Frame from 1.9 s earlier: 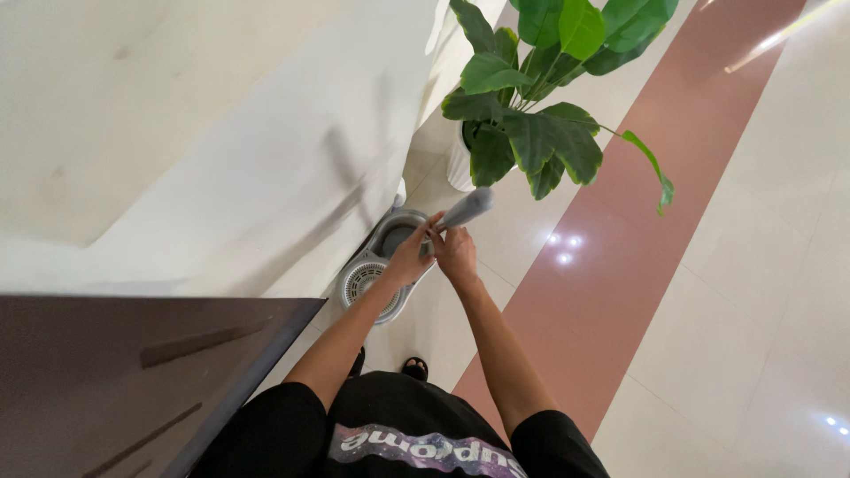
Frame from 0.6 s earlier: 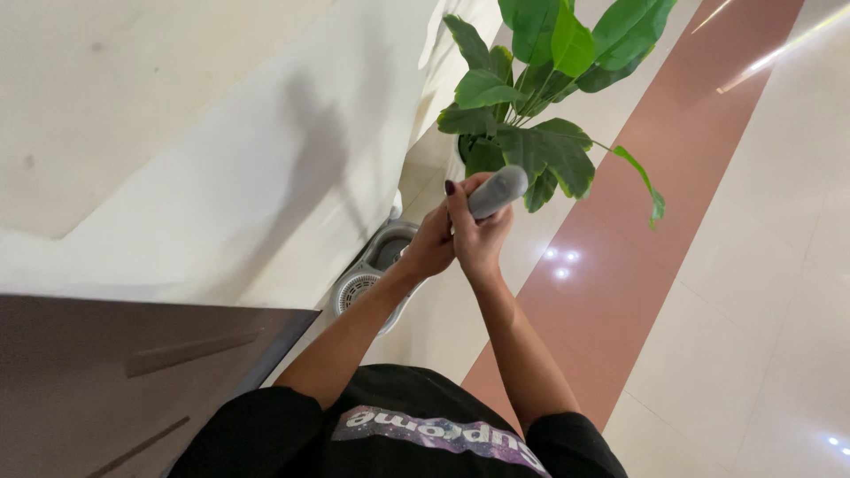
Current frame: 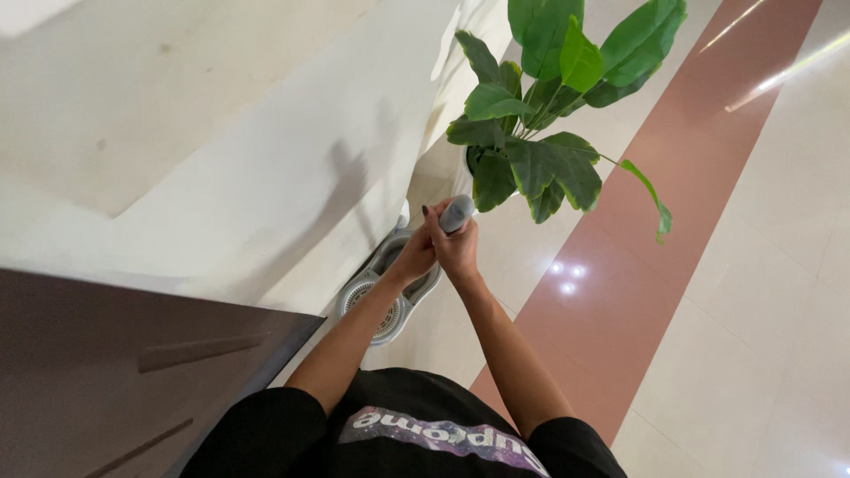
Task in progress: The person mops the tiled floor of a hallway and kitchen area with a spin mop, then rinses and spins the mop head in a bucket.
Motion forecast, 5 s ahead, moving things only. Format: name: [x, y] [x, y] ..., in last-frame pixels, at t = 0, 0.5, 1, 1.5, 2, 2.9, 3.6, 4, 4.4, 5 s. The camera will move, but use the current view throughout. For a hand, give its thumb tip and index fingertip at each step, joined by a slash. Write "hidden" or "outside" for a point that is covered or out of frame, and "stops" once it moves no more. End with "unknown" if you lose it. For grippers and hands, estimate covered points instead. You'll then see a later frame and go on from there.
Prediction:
gray spin mop with metal handle: [446, 224] [482, 194] [475, 209] [426, 236] [507, 163] [472, 204] [391, 317] [384, 326] [423, 312] [395, 290]
left hand: [449, 235]/[455, 213] [477, 221]/[479, 204] [479, 223]/[481, 197] [436, 243]/[433, 226] [529, 180]/[513, 183] outside [350, 363]/[362, 303] [384, 374]/[365, 313] [437, 362]/[419, 330] [397, 321]/[383, 301]
right hand: [429, 211]/[437, 213] [461, 192]/[471, 192] [454, 195]/[462, 197] [411, 242]/[422, 221] [446, 230]/[452, 218] [441, 225]/[463, 197] [366, 337]/[376, 317] [374, 314]/[398, 283] [410, 290]/[432, 262] [385, 285]/[398, 263]

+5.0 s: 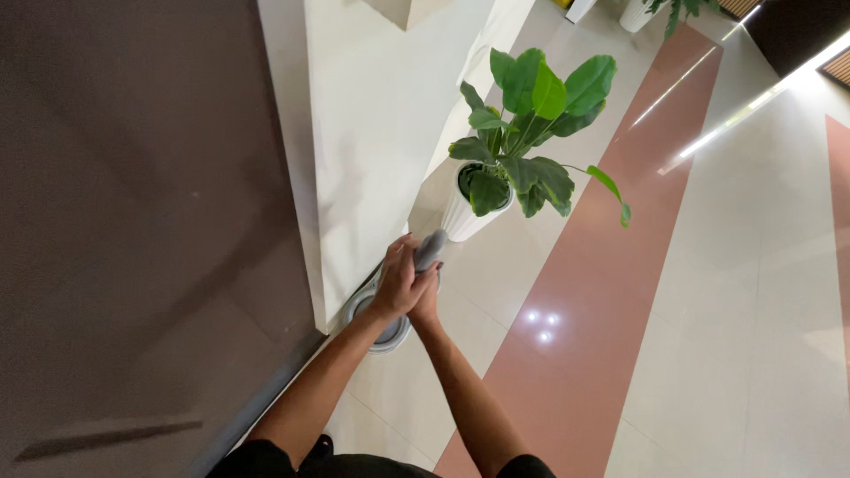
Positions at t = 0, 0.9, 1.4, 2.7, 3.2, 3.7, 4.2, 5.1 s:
gray spin mop with metal handle: [422, 260] [450, 204] [462, 226] [417, 219] [479, 153] [408, 238] [444, 217] [478, 224]
left hand: [435, 267]/[424, 249] [468, 203]/[456, 191] [477, 225]/[468, 215] [444, 217]/[434, 202] [506, 146]/[494, 134] [428, 230]/[422, 222] [469, 203]/[458, 196] [458, 265]/[465, 220]
right hand: [407, 270]/[417, 252] [423, 224]/[428, 216] [438, 249]/[446, 241] [396, 237]/[405, 217] [440, 198]/[444, 193] [402, 233]/[414, 213] [411, 230]/[428, 214] [479, 202]/[491, 196]

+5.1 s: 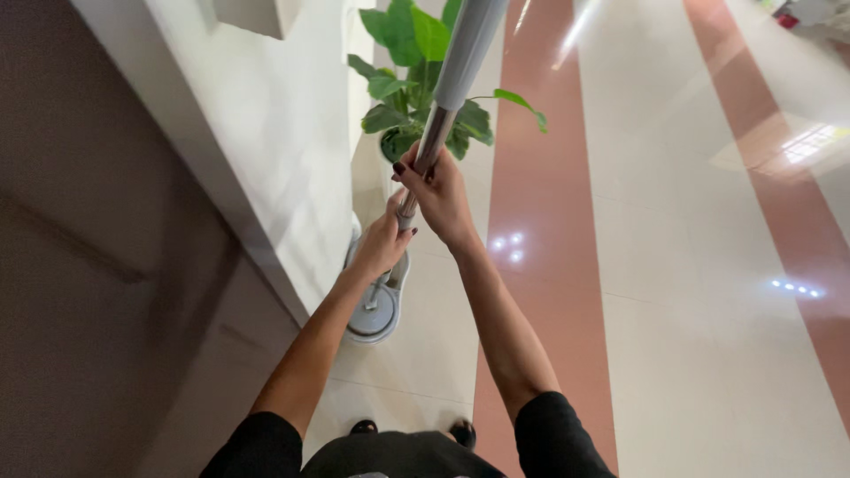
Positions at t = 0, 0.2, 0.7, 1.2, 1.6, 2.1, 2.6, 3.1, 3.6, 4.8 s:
gray spin mop with metal handle: [417, 186] [505, 210] [793, 298] [583, 276] [562, 248] [575, 158] [607, 125] [599, 92] [580, 72] [584, 97]
left hand: [415, 229]/[403, 187] [474, 245]/[470, 217] [716, 271]/[744, 240] [564, 303]/[565, 249] [581, 282]/[583, 271] [577, 220]/[573, 225] [623, 156]/[614, 161] [612, 122]/[605, 123] [583, 104]/[583, 104] [639, 123]/[630, 125]
right hand: [409, 167]/[417, 157] [566, 157]/[585, 116] outside [591, 280]/[595, 275] [566, 271]/[577, 268] [571, 180]/[577, 177] [613, 150]/[617, 154] [617, 96]/[615, 96] [588, 73]/[590, 71] [639, 103]/[636, 102]

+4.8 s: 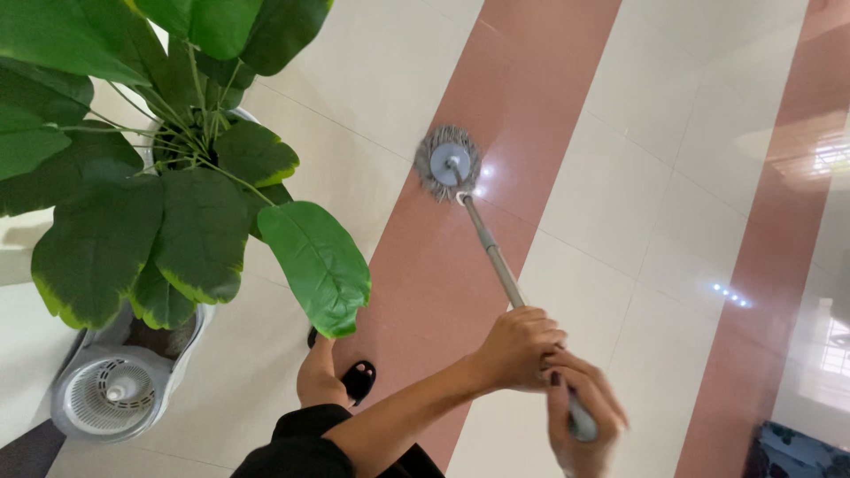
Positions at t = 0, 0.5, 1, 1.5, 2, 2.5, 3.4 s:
gray spin mop with metal handle: [493, 252] [508, 160] [520, 146] [500, 220] [506, 150] [503, 101] outside
left hand: [558, 350]/[543, 345] [558, 237]/[551, 227] [531, 204]/[526, 208] [523, 297]/[511, 295] [512, 201]/[511, 201] [525, 146]/[528, 139] [545, 22]/[546, 28]
right hand: [555, 366]/[551, 356] [550, 230]/[547, 221] [522, 211]/[526, 199] [509, 315]/[509, 303] [506, 220]/[505, 208] [529, 142]/[535, 128] outside/[562, 0]

